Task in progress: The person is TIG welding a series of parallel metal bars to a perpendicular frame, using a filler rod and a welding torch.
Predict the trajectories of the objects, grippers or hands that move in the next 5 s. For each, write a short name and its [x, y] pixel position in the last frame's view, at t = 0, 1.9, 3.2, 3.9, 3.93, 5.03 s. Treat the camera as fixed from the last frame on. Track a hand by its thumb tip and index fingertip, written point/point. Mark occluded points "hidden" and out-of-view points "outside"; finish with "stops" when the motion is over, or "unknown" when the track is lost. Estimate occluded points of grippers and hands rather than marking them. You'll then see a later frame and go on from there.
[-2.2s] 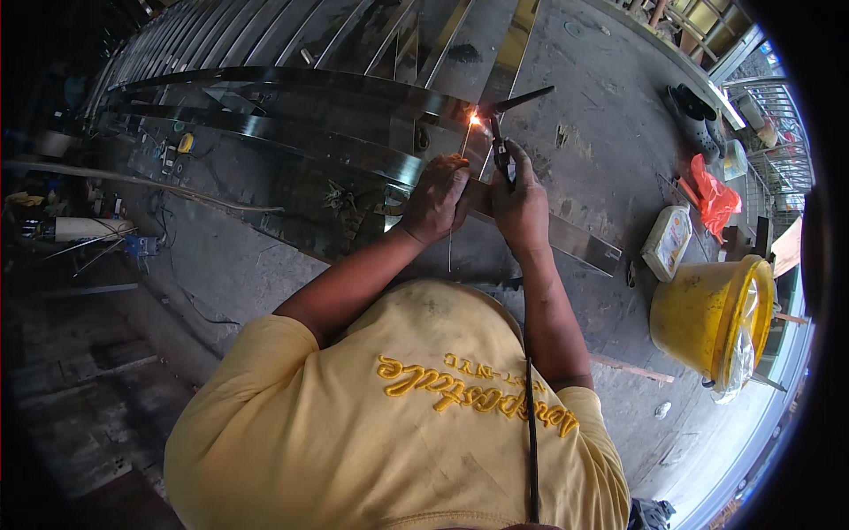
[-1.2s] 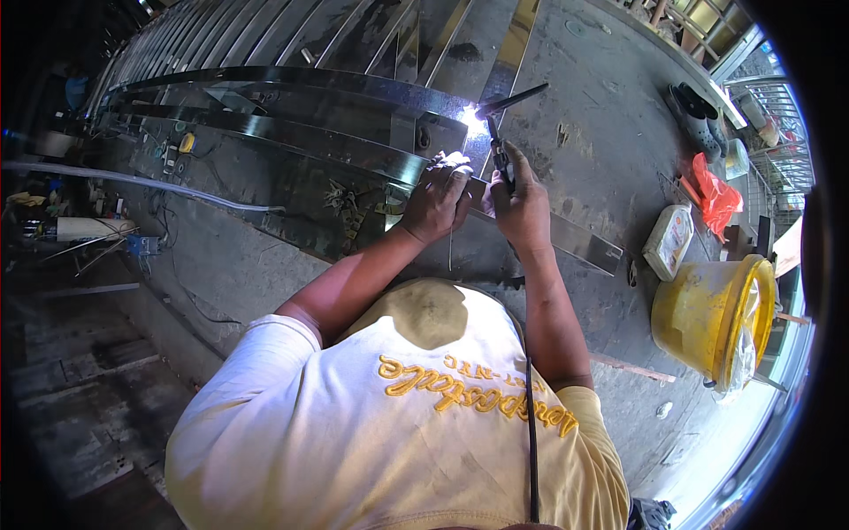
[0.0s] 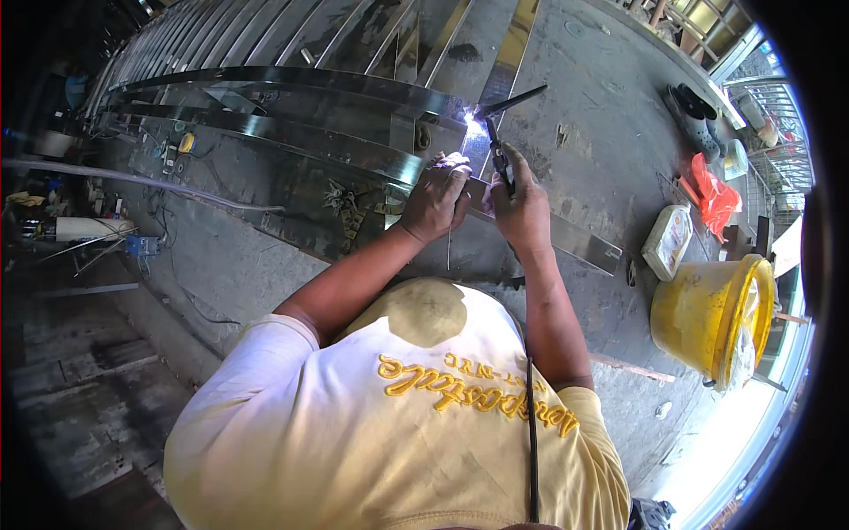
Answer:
black TIG welding torch: [495, 143] [494, 145] [521, 147] [550, 160] [549, 162] [518, 195]
thin metal filler rod: [456, 179] [455, 182] [404, 132] [390, 66] [387, 69] [391, 139]
left hand: [464, 193]/[471, 167] [463, 192]/[472, 168] [417, 116]/[413, 111] [418, 69]/[420, 73] [404, 70]/[406, 73] [394, 135]/[393, 136]
right hand: [500, 179]/[509, 148] [500, 180]/[507, 149] [521, 178]/[548, 155] [547, 183]/[573, 174] [546, 185]/[573, 176] [540, 224]/[546, 184]

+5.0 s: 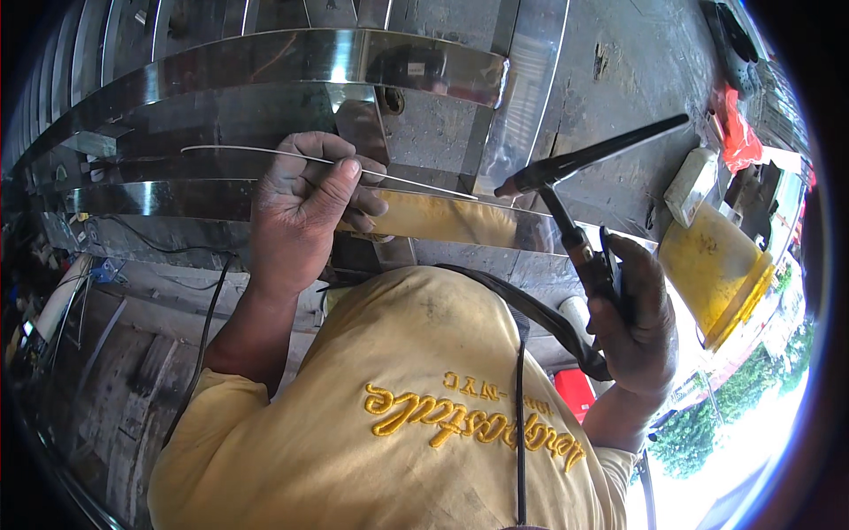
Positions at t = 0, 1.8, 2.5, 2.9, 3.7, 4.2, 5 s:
black TIG welding torch: [573, 238] hidden [780, 364] [703, 314] [543, 154] [419, 41] [316, 33]
thin metal filler rod: [348, 166] [307, 98] [345, 93] [173, 47] [123, 12] [140, 19] [141, 51]
left hand: [351, 160]/[347, 150] [312, 94]/[306, 84] [346, 94]/[337, 71] [160, 40]/[172, 20] [128, 5]/outside [145, 12]/[140, 6] [139, 40]/[137, 41]

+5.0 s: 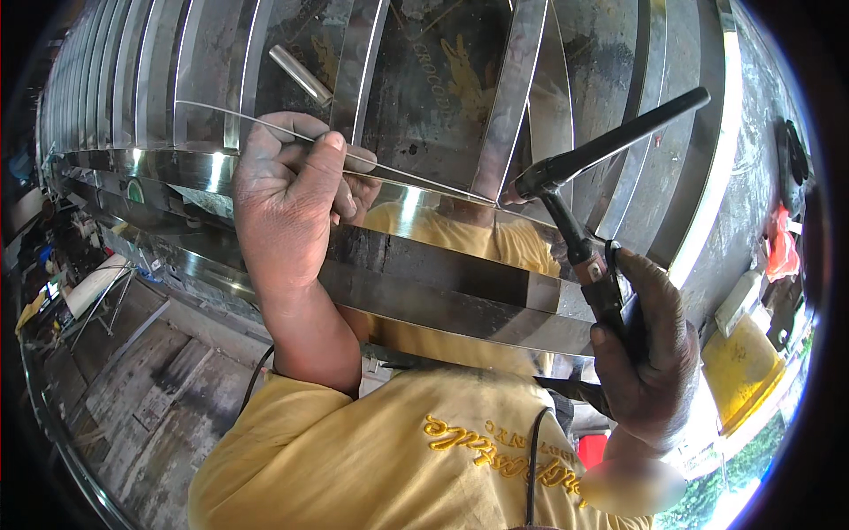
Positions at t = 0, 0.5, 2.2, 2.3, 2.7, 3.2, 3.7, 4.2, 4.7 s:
black TIG welding torch: [581, 252] [574, 237] hidden [711, 240] [622, 252] [688, 375] [648, 447] [663, 469] [502, 503]
thin metal filler rod: [338, 150] [338, 143] [382, 115] [373, 120] [338, 133] [462, 157] [405, 425] [436, 480] [340, 457]
left hand: [336, 133]/[327, 128] [334, 129]/[323, 125] [415, 119]/[398, 111] [390, 120]/[372, 116] [332, 114]/[321, 119] [308, 79]/[312, 79] [359, 436]/[344, 429] [454, 473]/[445, 472] [362, 458]/[357, 452]
right hand: [612, 336]/[626, 253] [609, 313]/[617, 234] unknown

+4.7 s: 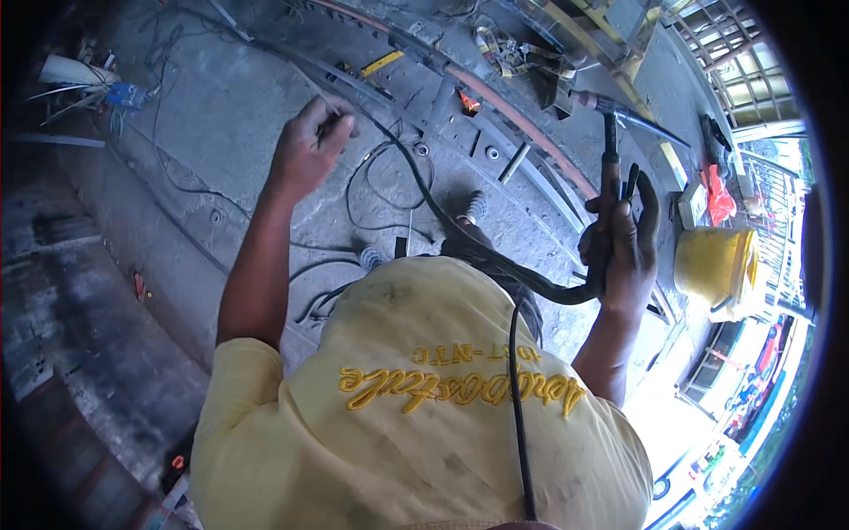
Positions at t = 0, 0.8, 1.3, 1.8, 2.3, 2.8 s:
black TIG welding torch: [610, 162] [704, 126] [671, 125] [653, 115] [655, 128] [791, 310]
thin metal filler rod: [325, 99] [513, 34] [540, 7] [522, 7] [520, 8] outside
left hand: [355, 120]/[354, 109] [530, 57]/[527, 57] [549, 10]/[545, 11] [527, 11]/[521, 10] [523, 11]/[517, 13] outside
right hand: [633, 207]/[641, 180] [713, 155]/[718, 150] [670, 137]/[682, 145] [650, 124]/[671, 129] [652, 137]/[672, 143] [762, 301]/[764, 292]

